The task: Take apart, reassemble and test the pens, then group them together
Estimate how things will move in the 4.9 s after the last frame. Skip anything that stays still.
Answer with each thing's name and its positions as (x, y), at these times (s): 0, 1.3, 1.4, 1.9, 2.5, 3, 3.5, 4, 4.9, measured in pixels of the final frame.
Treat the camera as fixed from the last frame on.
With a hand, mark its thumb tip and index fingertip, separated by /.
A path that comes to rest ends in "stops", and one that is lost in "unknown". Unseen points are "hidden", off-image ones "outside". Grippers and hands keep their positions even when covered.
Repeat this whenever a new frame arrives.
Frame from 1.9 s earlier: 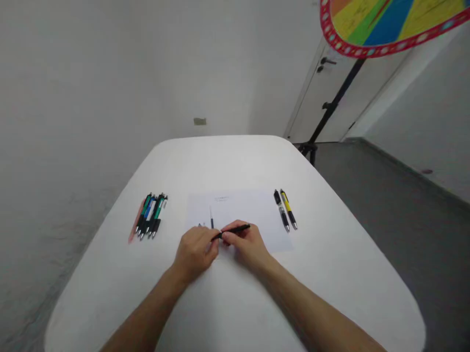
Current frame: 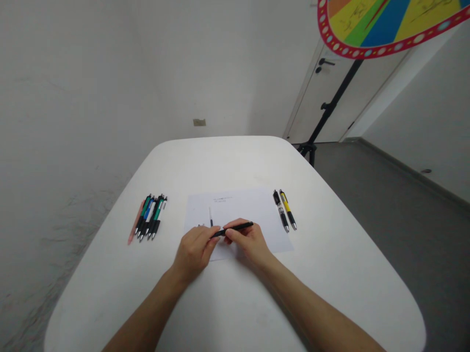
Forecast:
black pen barrel: (234, 229) (235, 227) (235, 226) (234, 227) (233, 227) (234, 227) (236, 221) (238, 212) (226, 220)
left hand: (216, 237)/(220, 230) (211, 235)/(215, 233) (213, 236)/(216, 229) (217, 237)/(216, 239) (219, 237)/(215, 234) (219, 236)/(215, 238) (222, 241)/(212, 238) (188, 224)/(191, 218) (196, 225)/(199, 223)
right hand: (225, 230)/(225, 228) (232, 223)/(230, 226) (232, 223)/(230, 226) (231, 223)/(229, 228) (230, 224)/(229, 227) (232, 221)/(232, 226) (226, 228)/(227, 224) (233, 219)/(231, 209) (225, 229)/(222, 225)

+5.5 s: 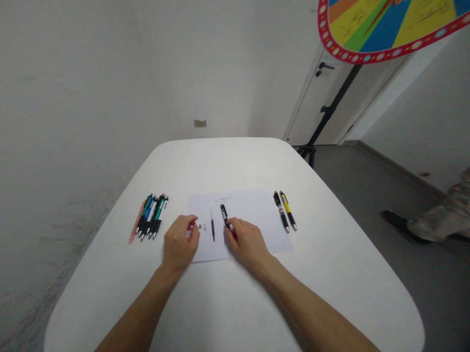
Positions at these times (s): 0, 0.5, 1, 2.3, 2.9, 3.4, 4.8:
black pen barrel: (226, 221) (227, 222) (227, 223) (228, 222) (237, 225) (236, 227) (232, 226)
left hand: (193, 225)/(198, 220) (191, 224)/(194, 220) (193, 221)/(195, 225) (194, 222)/(195, 225) (195, 223)/(196, 226) (199, 224)/(200, 227) (212, 232)/(213, 225)
right hand: (228, 229)/(225, 226) (237, 232)/(228, 225) (240, 222)/(243, 231) (231, 227)/(223, 227) (240, 229)/(233, 228) (239, 227)/(231, 227) (234, 228)/(224, 228)

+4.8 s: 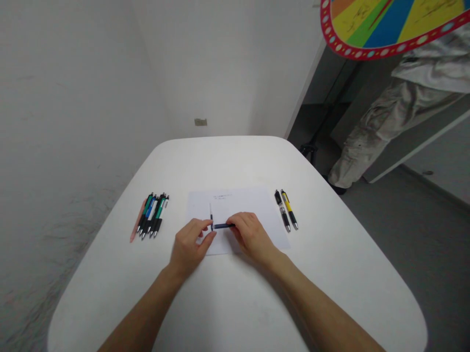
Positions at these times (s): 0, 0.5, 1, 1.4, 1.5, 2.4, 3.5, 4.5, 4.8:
black pen barrel: (232, 225) (231, 227) (230, 227) (224, 220) (223, 215) (248, 214) (253, 211) stops
pen ink refill: (211, 219) (211, 219) (211, 219) (211, 219) (211, 219) (211, 219) (227, 219) (219, 215) (222, 217)
left hand: (212, 230)/(213, 224) (212, 230)/(213, 230) (212, 230)/(215, 229) (205, 226)/(209, 225) (201, 224)/(205, 223) (216, 229)/(208, 232) (211, 226)/(212, 232) (200, 221)/(201, 223) (202, 223)/(203, 224)
right hand: (234, 226)/(225, 226) (229, 229)/(222, 228) (228, 229)/(224, 231) (232, 224)/(233, 209) (235, 219)/(243, 200) (243, 210)/(244, 213) (251, 207)/(249, 210) stops

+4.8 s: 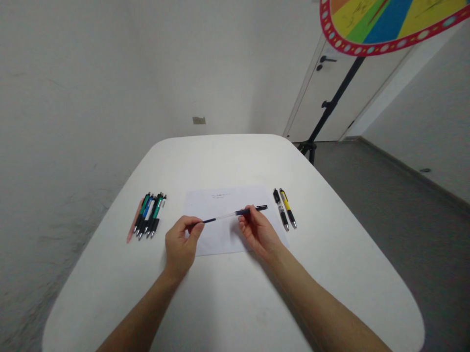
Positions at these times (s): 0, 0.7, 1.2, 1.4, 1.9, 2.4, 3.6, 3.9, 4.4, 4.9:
black pen barrel: (251, 210) (242, 217) (246, 216) (246, 214) (246, 214) (246, 214) stops
small pen spring: hidden (199, 220) (199, 220) (199, 220) (201, 220) (204, 218) (218, 226) (217, 227) hidden hidden
left hand: (199, 222)/(200, 224) (217, 232)/(214, 227) (199, 223)/(198, 216) (196, 222)/(197, 215) (201, 222)/(201, 220) (202, 219)/(203, 219) (216, 229)/(220, 228) (216, 230)/(218, 224) (210, 227)/(203, 213) (200, 222)/(202, 222)
right hand: (248, 204)/(248, 209) (238, 213)/(237, 216) (240, 212)/(240, 215) (241, 211)/(243, 213) (240, 211)/(242, 213) (241, 211)/(242, 214) (233, 220)/(234, 218) (232, 220)/(233, 218) (236, 215)/(238, 216) (237, 214)/(239, 214)

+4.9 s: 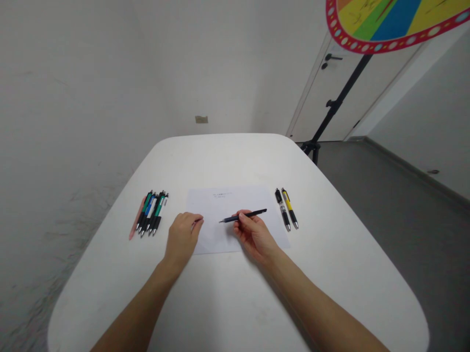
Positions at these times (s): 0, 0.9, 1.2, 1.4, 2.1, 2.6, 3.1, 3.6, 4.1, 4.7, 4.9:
black pen barrel: (245, 215) (244, 217) (242, 218) (242, 220) (242, 219) (241, 219) (239, 221) (239, 220) (240, 220) (240, 220) (253, 223)
metal pen tip cone: (200, 220) (217, 225) (218, 226) (215, 227) (216, 227) (215, 227) (213, 229) (213, 230) (217, 229) (218, 231) (234, 241)
left hand: (201, 220)/(204, 221) (216, 224)/(214, 225) (215, 227)/(215, 228) (215, 228)/(218, 232) (214, 226)/(215, 234) (217, 228)/(216, 221) (218, 230)/(216, 223) (219, 232)/(216, 225) (217, 229)/(217, 232) (220, 232)/(218, 233) (220, 233)/(217, 230)
right hand: (239, 213)/(241, 213) (233, 218)/(236, 216) (232, 218)/(233, 219) (231, 217)/(234, 223) (231, 219)/(234, 222) (231, 218)/(235, 222) (231, 220)/(233, 222) (230, 219)/(234, 223) (230, 220)/(233, 221) (251, 202)/(247, 207) (273, 195)/(265, 214)

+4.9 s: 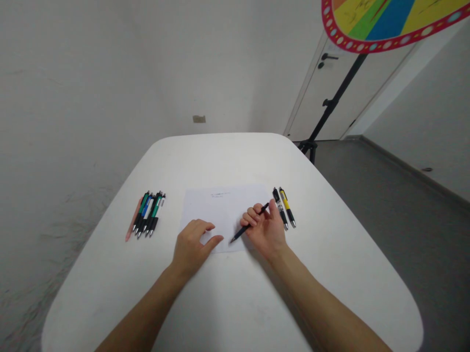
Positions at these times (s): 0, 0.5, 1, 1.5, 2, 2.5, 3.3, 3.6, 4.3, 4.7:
black pen barrel: (250, 223) (257, 228) (257, 226) (256, 227) (258, 225) (254, 208) (241, 191) stops
metal pen tip cone: (231, 242) (239, 245) (239, 245) (238, 244) (241, 244) (234, 207) (223, 194) stops
left hand: (218, 233)/(214, 230) (211, 227)/(210, 231) (210, 228)/(209, 228) (210, 233)/(205, 219) (211, 234)/(206, 219) (210, 238)/(207, 216) stops
right hand: (270, 194)/(262, 214) (271, 199)/(276, 221) (283, 193)/(270, 217) (270, 200)/(270, 215) (274, 196)/(271, 215) (281, 192)/(258, 206) (225, 192)/(231, 194) (228, 193)/(232, 195) stops

